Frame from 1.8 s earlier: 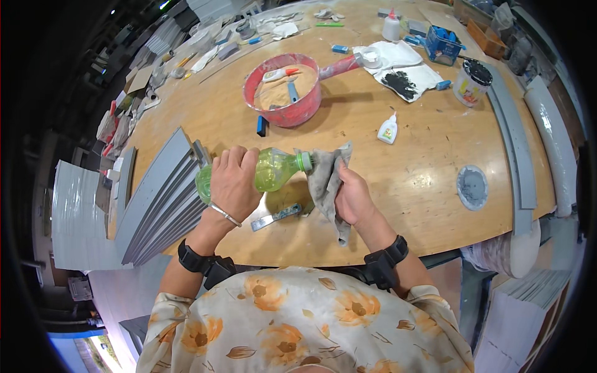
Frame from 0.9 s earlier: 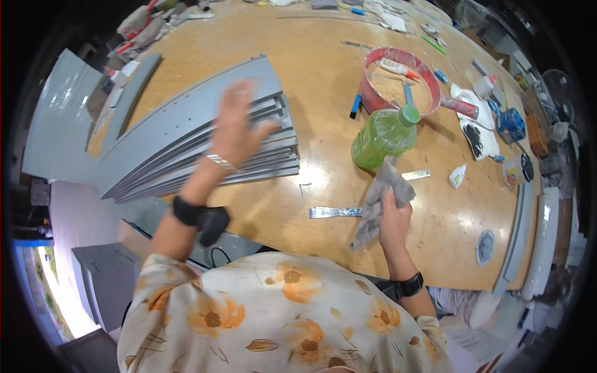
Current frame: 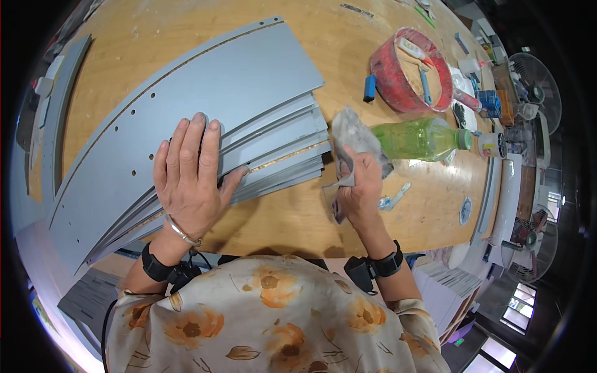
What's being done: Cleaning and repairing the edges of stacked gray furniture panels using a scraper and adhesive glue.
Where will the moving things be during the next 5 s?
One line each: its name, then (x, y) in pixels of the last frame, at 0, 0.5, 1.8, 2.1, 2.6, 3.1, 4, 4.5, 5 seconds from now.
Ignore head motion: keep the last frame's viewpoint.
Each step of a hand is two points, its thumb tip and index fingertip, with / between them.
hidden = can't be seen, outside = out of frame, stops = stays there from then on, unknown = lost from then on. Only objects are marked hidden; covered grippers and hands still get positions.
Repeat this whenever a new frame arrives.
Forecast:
gray stained rag: (354, 149) (349, 149) (439, 195) (427, 189) (370, 171) (356, 161) (453, 195) (413, 193) (413, 193)
metal scraper with blue-speckled handle: (383, 202) (383, 202) (383, 202) (383, 202) (383, 202) (383, 202) (383, 202) (383, 202) (355, 188)
left hand: (236, 166)/(211, 122) (234, 167)/(209, 124) (232, 166)/(212, 125) (227, 162)/(207, 121) (235, 153)/(199, 118) (242, 155)/(203, 121) (234, 152)/(197, 118) (229, 151)/(194, 118) (234, 152)/(198, 118)
right hand: (343, 175)/(339, 146) (338, 179)/(330, 148) (466, 214)/(473, 207) (415, 206)/(418, 191) (347, 171)/(344, 150) (337, 163)/(326, 142) (461, 214)/(470, 206) (391, 210)/(393, 193) (353, 192)/(349, 186)

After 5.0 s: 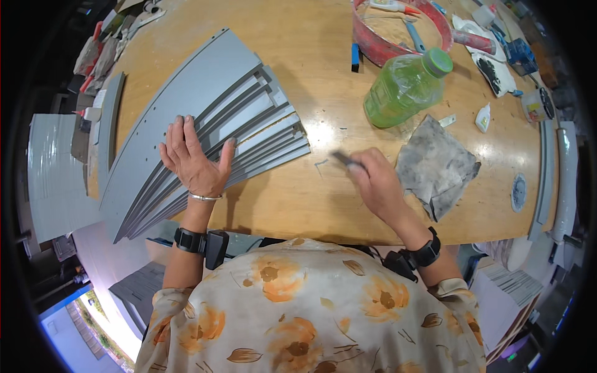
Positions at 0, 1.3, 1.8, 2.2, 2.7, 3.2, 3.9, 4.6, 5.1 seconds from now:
metal scraper with blue-speckled handle: (349, 161) (332, 137) (322, 137) (331, 136) (313, 154) (325, 135) (318, 135) (324, 127) (323, 136)
right hand: (352, 167)/(349, 162) (326, 153)/(324, 127) (318, 152)/(314, 127) (326, 154)/(322, 127) (320, 168)/(312, 145) (327, 138)/(317, 122) (315, 139)/(308, 121) (328, 141)/(317, 117) (329, 158)/(315, 135)

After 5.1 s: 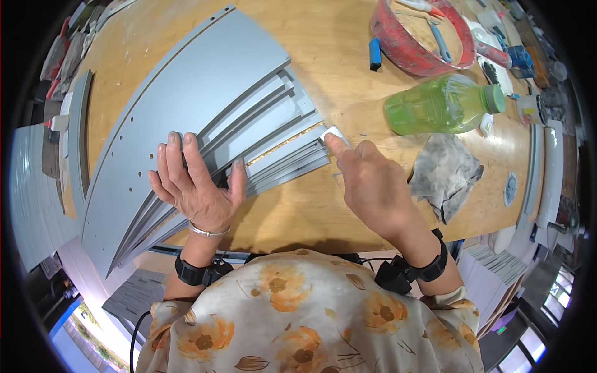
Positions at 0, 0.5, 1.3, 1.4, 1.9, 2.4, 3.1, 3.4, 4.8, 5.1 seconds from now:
metal scraper with blue-speckled handle: (335, 139) (350, 137) (345, 172) (341, 169) (342, 146) (349, 131) (332, 124) (358, 105) (317, 183) (316, 181)
right hand: (350, 170)/(333, 143) (351, 150)/(347, 121) (335, 156)/(323, 138) (336, 162)/(326, 143) (344, 157)/(334, 138) (353, 150)/(344, 128) (358, 125)/(336, 119) (366, 118)/(360, 99) (327, 175)/(311, 162) (403, 191)/(412, 160)

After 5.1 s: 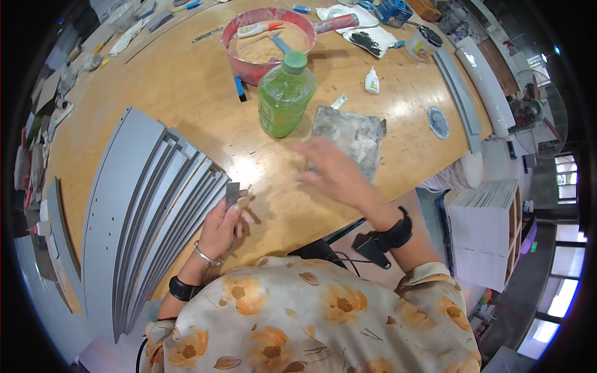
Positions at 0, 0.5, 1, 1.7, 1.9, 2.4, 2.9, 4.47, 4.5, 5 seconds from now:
metal scraper with blue-speckled handle: (232, 200) (299, 192) (293, 164) (350, 169) (341, 174) (341, 177) (334, 185) (439, 132) (439, 132) (432, 142)
thin metal blade strip: hidden hidden (307, 156) (350, 164) (351, 164) (345, 158) (336, 152) (346, 153) stops
left hand: (237, 204)/(244, 193) (295, 174)/(297, 185) (298, 161)/(297, 168) (353, 173)/(351, 177) (349, 172)/(342, 180) (349, 168)/(335, 172) (338, 154)/(342, 151) (425, 152)/(425, 135) (425, 152)/(426, 135) (412, 154)/(417, 142)
right hand: (303, 176)/(294, 148) (353, 143)/(345, 133) (320, 158)/(318, 152) (360, 172)/(348, 154) (359, 173)/(345, 161) (358, 166)/(340, 152) (351, 152)/(344, 138) (438, 134)/(435, 125) (438, 134)/(435, 124) (435, 132)/(428, 124)

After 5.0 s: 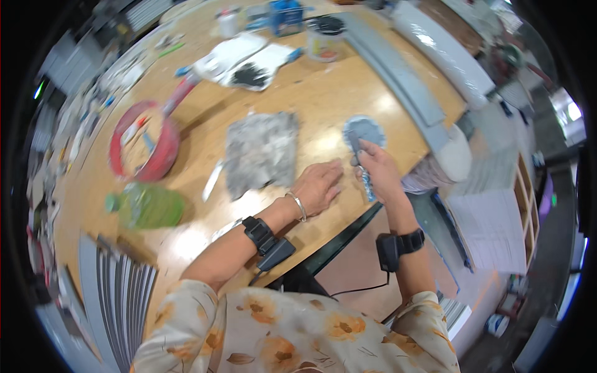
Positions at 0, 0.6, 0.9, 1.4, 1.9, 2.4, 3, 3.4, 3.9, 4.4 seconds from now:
metal scraper with blue-speckled handle: (361, 168) (167, 258) (155, 254) (151, 253) (153, 250) (152, 243) (142, 249) (147, 245) (140, 245) (144, 252)
left hand: (337, 191)/(342, 172) (103, 298)/(93, 292) (114, 301)/(99, 301) stops
right hand: (360, 154)/(354, 142) (178, 266)/(162, 254) (162, 261)/(149, 249) (157, 259)/(146, 247) (160, 256)/(148, 245) (159, 250)/(146, 238) (155, 252)/(141, 245) (158, 248)/(144, 242) (150, 249)/(136, 241) (158, 258)/(143, 249)

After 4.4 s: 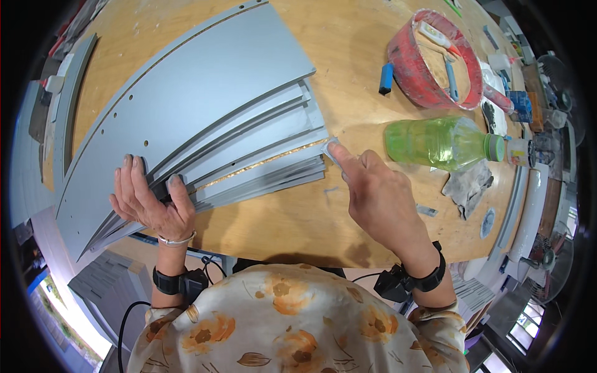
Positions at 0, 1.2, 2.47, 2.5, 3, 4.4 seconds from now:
metal scraper with blue-speckled handle: (333, 152) (346, 136) (327, 131) (327, 131) (348, 156) (354, 135)
right hand: (357, 182)/(337, 149) (362, 149)/(353, 137) (350, 136)/(335, 129) (349, 136)/(335, 129) (341, 151)/(332, 125) (352, 149)/(348, 117)

